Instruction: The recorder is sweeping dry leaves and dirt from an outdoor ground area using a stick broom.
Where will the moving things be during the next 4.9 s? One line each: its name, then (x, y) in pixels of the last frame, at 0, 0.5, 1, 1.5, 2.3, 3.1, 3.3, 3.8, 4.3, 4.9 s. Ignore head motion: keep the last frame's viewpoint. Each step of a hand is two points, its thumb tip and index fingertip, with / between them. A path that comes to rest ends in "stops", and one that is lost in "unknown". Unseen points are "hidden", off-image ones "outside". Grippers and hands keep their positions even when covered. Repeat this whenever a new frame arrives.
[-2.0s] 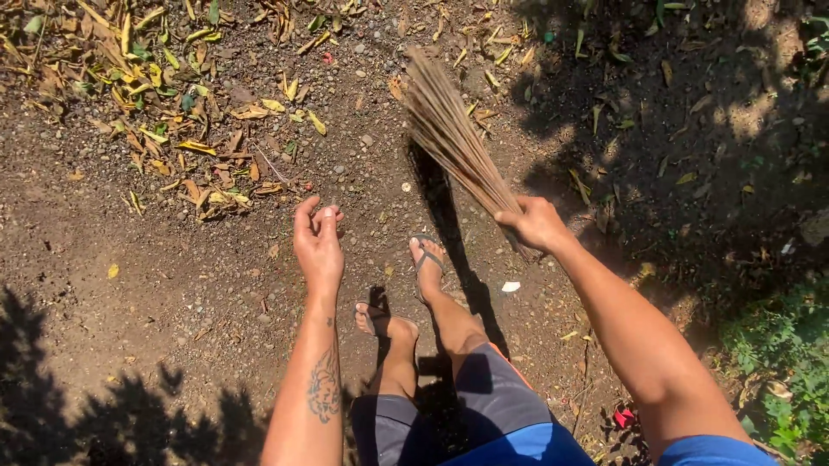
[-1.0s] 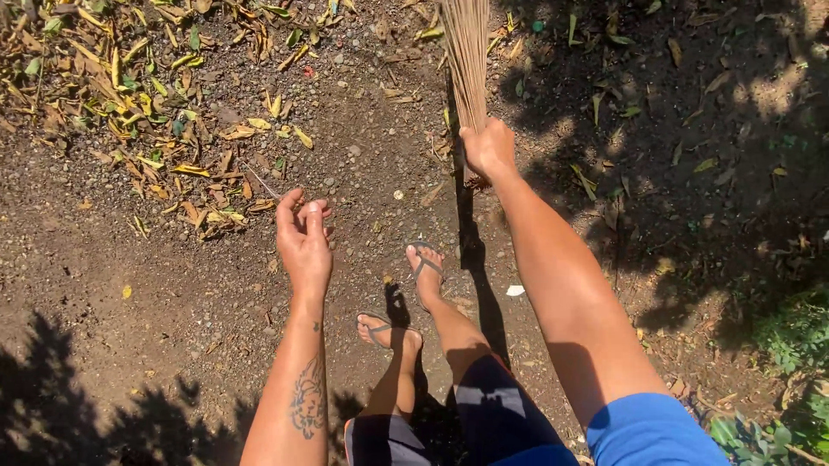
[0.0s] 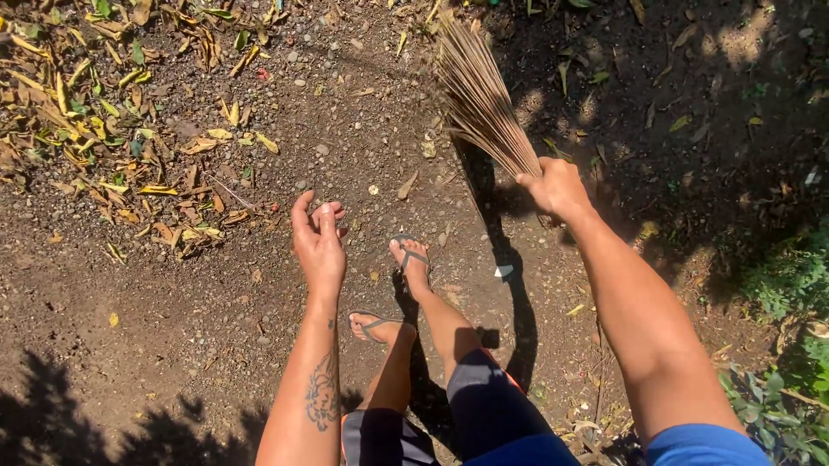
stick broom: (492, 119) (465, 116) (463, 206) (509, 112) (163, 351) (167, 227) (200, 292) (167, 228) (121, 108) (56, 296)
pile of dry leaves: (104, 123) (104, 123) (104, 123) (104, 123) (104, 123) (104, 123) (104, 123) (104, 123) (65, 101) (24, 92)
left hand: (328, 208)/(315, 195) (320, 202)/(306, 189) (304, 211)/(292, 197) (271, 236)/(261, 220) (62, 402)/(62, 387) (19, 422)/(30, 400) (19, 400)/(24, 384) (54, 331)/(61, 320) (46, 306)/(40, 296) (4, 309)/outside
right hand: (520, 178)/(530, 172) (492, 175)/(505, 173) (500, 237)/(513, 227) (532, 159)/(557, 154) (206, 381)/(208, 333) (217, 274)/(233, 264) (245, 311)/(268, 299) (223, 280)/(247, 265) (174, 150)/(197, 153) (113, 324)/(141, 307)

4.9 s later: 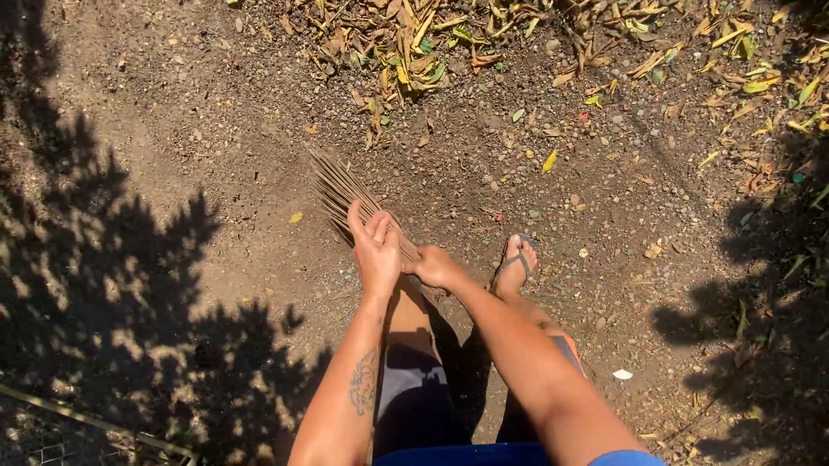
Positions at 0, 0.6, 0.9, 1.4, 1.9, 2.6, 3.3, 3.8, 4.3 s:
stick broom: (363, 214) (319, 151) (418, 56) (450, 27) (278, 129) (245, 92) (273, 34) outside outside
pile of dry leaves: (421, 36) (421, 36) outside outside outside outside outside outside outside
left hand: (390, 230)/(355, 200) (326, 210)/(293, 188) (278, 199)/(245, 174) (302, 171)/(265, 143) (258, 203)/(221, 187) (207, 210)/(169, 203) (217, 210)/(180, 202) (256, 121)/(218, 101) (305, 93)/(269, 68)
right hand: (403, 269)/(413, 261) (349, 215)/(372, 206) (444, 109)/(457, 121) (447, 116)/(455, 129) (310, 177)/(334, 179) (271, 165)/(292, 166) (312, 68)/(324, 86) (429, 33)/(446, 35) (470, 41)/(477, 53)

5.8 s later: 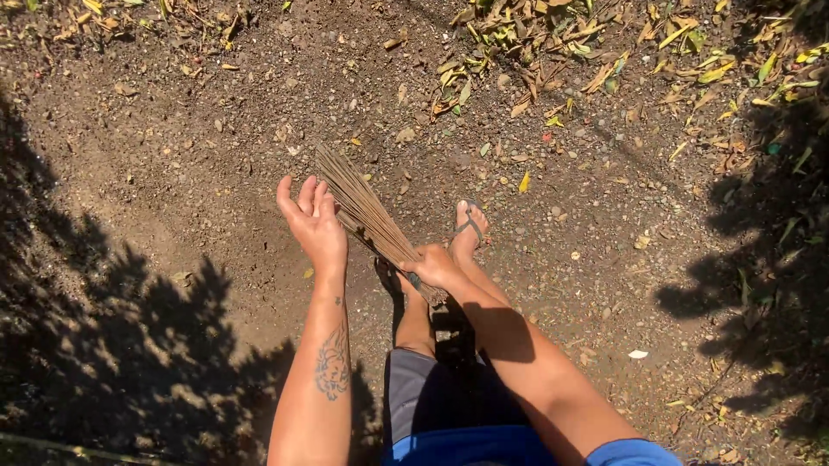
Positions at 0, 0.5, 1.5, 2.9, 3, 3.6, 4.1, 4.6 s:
stick broom: (369, 217) (423, 223) (607, 60) outside outside outside (565, 131) (755, 86)
left hand: (325, 197)/(287, 177) (338, 203)/(300, 183) (383, 176)/(345, 152) (384, 32)/outside (396, 23)/outside (469, 10)/outside (572, 93)/(547, 51) (572, 170)/(540, 144)
right hand: (401, 266)/(410, 258) (457, 264)/(475, 258) (604, 128)/(611, 123) outside/(692, 4) outside (675, 75)/(690, 84) (586, 186)/(587, 177) (738, 179)/(744, 165)

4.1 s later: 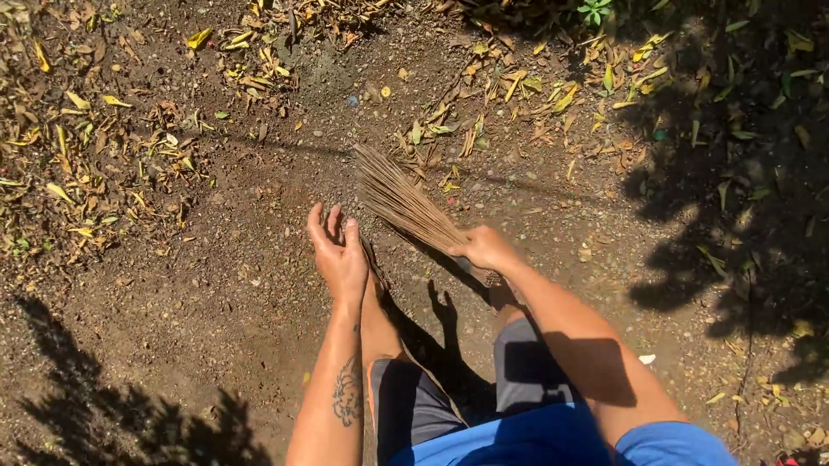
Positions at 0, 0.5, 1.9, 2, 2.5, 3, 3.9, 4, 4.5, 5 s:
stick broom: (417, 214) (531, 136) (498, 240) (512, 208) (496, 182) (511, 132) (136, 394) (129, 401) (129, 243) (107, 110)
left hand: (351, 220)/(320, 201) (383, 270)/(353, 259) (406, 295)/(380, 286) (405, 294)/(377, 285) (420, 277)/(392, 266) (392, 289)/(371, 279) (161, 429)/(165, 420) (149, 435)/(154, 425) (80, 371)/(85, 364) outside
right hand: (448, 252)/(456, 239) (555, 211)/(564, 194) (546, 276)/(549, 252) (552, 240)/(563, 231) (542, 223)/(548, 207) (522, 202)/(534, 205) (175, 427)/(196, 407) (168, 429)/(190, 411) (160, 254)/(178, 247) (132, 164)/(156, 164)

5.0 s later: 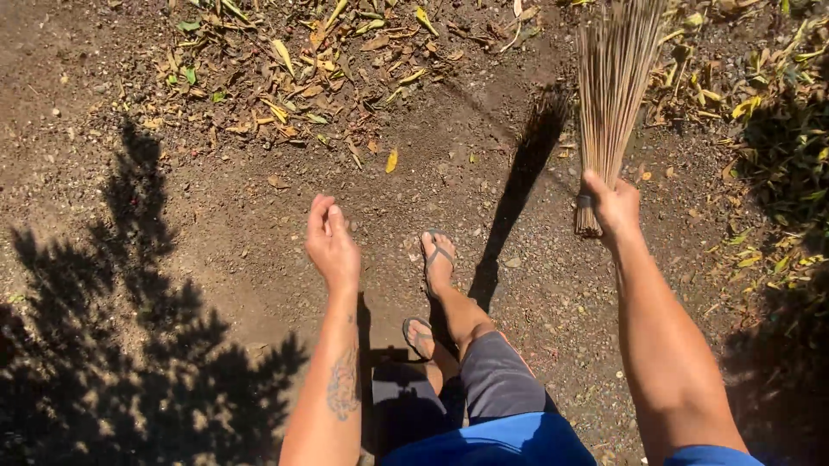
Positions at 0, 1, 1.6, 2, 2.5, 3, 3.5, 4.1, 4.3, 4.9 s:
stick broom: (606, 116) (272, 222) (239, 168) (277, 127) (279, 164) (314, 166) (461, 125) (381, 137) (351, 164) (398, 69)
pile of dry leaves: (324, 62) (324, 62) (324, 62) (330, 41) (364, 5) stops
left hand: (334, 209)/(333, 199) (191, 242)/(193, 231) (147, 249)/(151, 238) (114, 252)/(120, 243) (142, 208)/(147, 200) (175, 177)/(178, 167) (235, 161)/(235, 149) (254, 144)/(251, 134) (255, 145)/(253, 135) (243, 131)/(243, 121)
right hand: (588, 174)/(587, 179) (305, 270)/(325, 260) (250, 242)/(269, 232) (300, 185)/(313, 187) (305, 208)/(325, 209) (334, 236)/(349, 225) (454, 194)/(470, 194) (383, 214)/(399, 202) (376, 205)/(396, 210) (383, 147)/(406, 143)

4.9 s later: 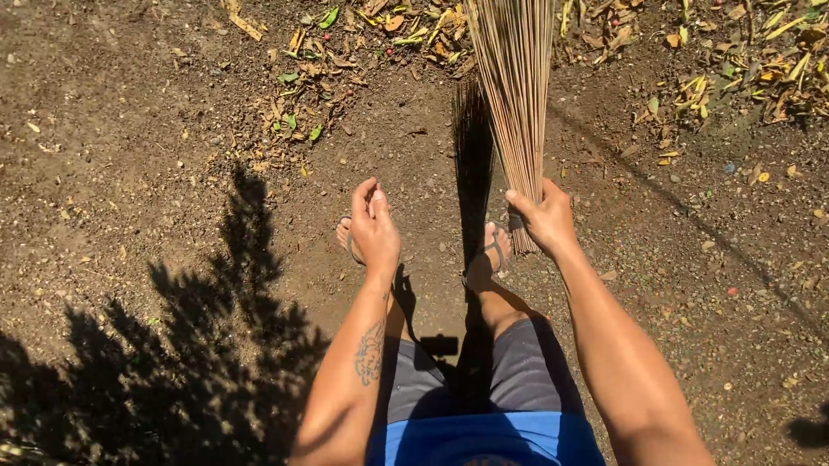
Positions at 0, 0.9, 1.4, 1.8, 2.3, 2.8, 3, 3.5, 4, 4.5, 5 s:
stick broom: (518, 116) (291, 176) (347, 109) (263, 144) (264, 112) (398, 26) outside (367, 70) outside outside (285, 115)
pile of dry leaves: (447, 28) (447, 28) (429, 19) outside outside outside outside outside outside outside outside
left hand: (380, 193)/(375, 182) (178, 235)/(182, 226) (146, 236)/(140, 225) (158, 219)/(148, 209) (147, 190)/(147, 184) (157, 157)/(154, 150) (197, 129)/(195, 122) (285, 79)/(283, 74) (296, 75)/(294, 73) (319, 27)/(318, 26) (280, 118)/(280, 115)
right hand: (508, 195)/(523, 184) (322, 242)/(340, 228) (366, 167)/(382, 162) (287, 212)/(304, 197) (281, 185)/(295, 176) (416, 82)/(435, 82) (491, 22)/(509, 24) (388, 133)/(396, 136) (637, 26)/(664, 38) (603, 33)/(607, 40) (316, 164)/(325, 154)

